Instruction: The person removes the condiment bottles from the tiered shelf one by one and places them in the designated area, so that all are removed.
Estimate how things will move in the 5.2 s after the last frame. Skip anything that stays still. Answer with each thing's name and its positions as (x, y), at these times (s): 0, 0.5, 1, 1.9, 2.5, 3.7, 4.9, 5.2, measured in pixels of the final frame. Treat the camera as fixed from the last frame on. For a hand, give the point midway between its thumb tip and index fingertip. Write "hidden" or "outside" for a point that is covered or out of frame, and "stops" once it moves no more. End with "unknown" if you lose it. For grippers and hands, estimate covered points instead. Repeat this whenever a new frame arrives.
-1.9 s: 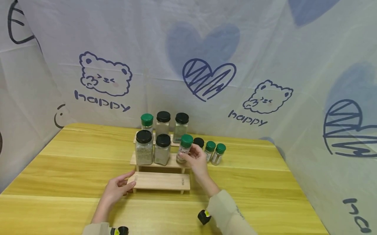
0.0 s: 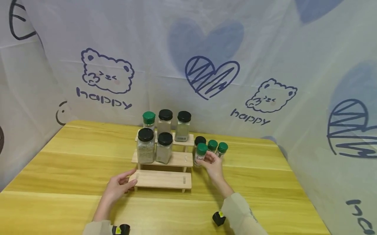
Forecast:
right hand: (198, 154) (197, 156) (197, 157) (199, 157) (202, 158) (190, 154) (170, 148) (168, 147)

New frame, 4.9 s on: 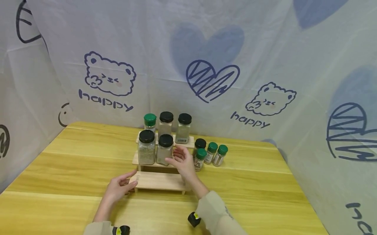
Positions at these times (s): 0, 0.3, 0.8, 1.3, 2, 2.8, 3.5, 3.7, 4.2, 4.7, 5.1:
medium square spice jar with black lid: (165, 149) (165, 149) (165, 150) (166, 150) (169, 150) (179, 153) (189, 158) (192, 161) (201, 164) (211, 164) (214, 164)
right hand: (171, 150) (169, 149) (166, 150) (166, 150) (170, 150) (179, 153) (188, 158) (192, 161) (200, 165) (209, 164) (212, 163)

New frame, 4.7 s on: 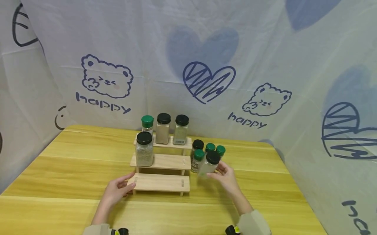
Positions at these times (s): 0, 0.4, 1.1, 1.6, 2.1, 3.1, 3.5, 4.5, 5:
right hand: (207, 164) (209, 164) (206, 164) (207, 163) (207, 163) (210, 165) (211, 166) (197, 161) (183, 156)

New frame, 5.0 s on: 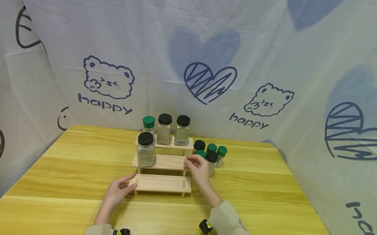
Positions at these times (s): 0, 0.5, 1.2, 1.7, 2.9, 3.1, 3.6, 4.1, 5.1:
large square spice jar with black lid: (145, 149) (145, 149) (145, 149) (145, 150) (147, 151) (148, 152) (157, 155) (166, 153) (183, 162)
right hand: (184, 156) (167, 151) (155, 148) (152, 149) (150, 151) (151, 152) (159, 154) (168, 152) (184, 160)

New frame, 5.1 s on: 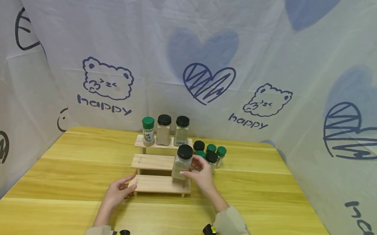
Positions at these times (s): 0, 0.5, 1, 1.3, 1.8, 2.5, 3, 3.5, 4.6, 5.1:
large square spice jar with black lid: (183, 163) (192, 168) (200, 172) (208, 174) (217, 176) (223, 173) (224, 168) stops
right hand: (184, 161) (192, 167) (201, 171) (208, 173) (217, 174) (222, 171) (223, 167) (222, 165) (222, 165) (228, 166)

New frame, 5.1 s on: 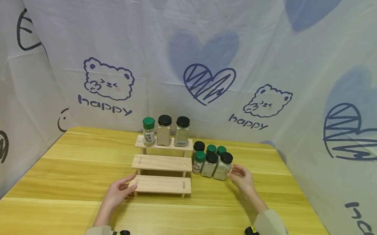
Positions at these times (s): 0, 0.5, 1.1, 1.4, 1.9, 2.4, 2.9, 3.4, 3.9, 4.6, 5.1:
right hand: (228, 166) (230, 165) (223, 161) (218, 157) (207, 149) (194, 140) (186, 133) (181, 128) stops

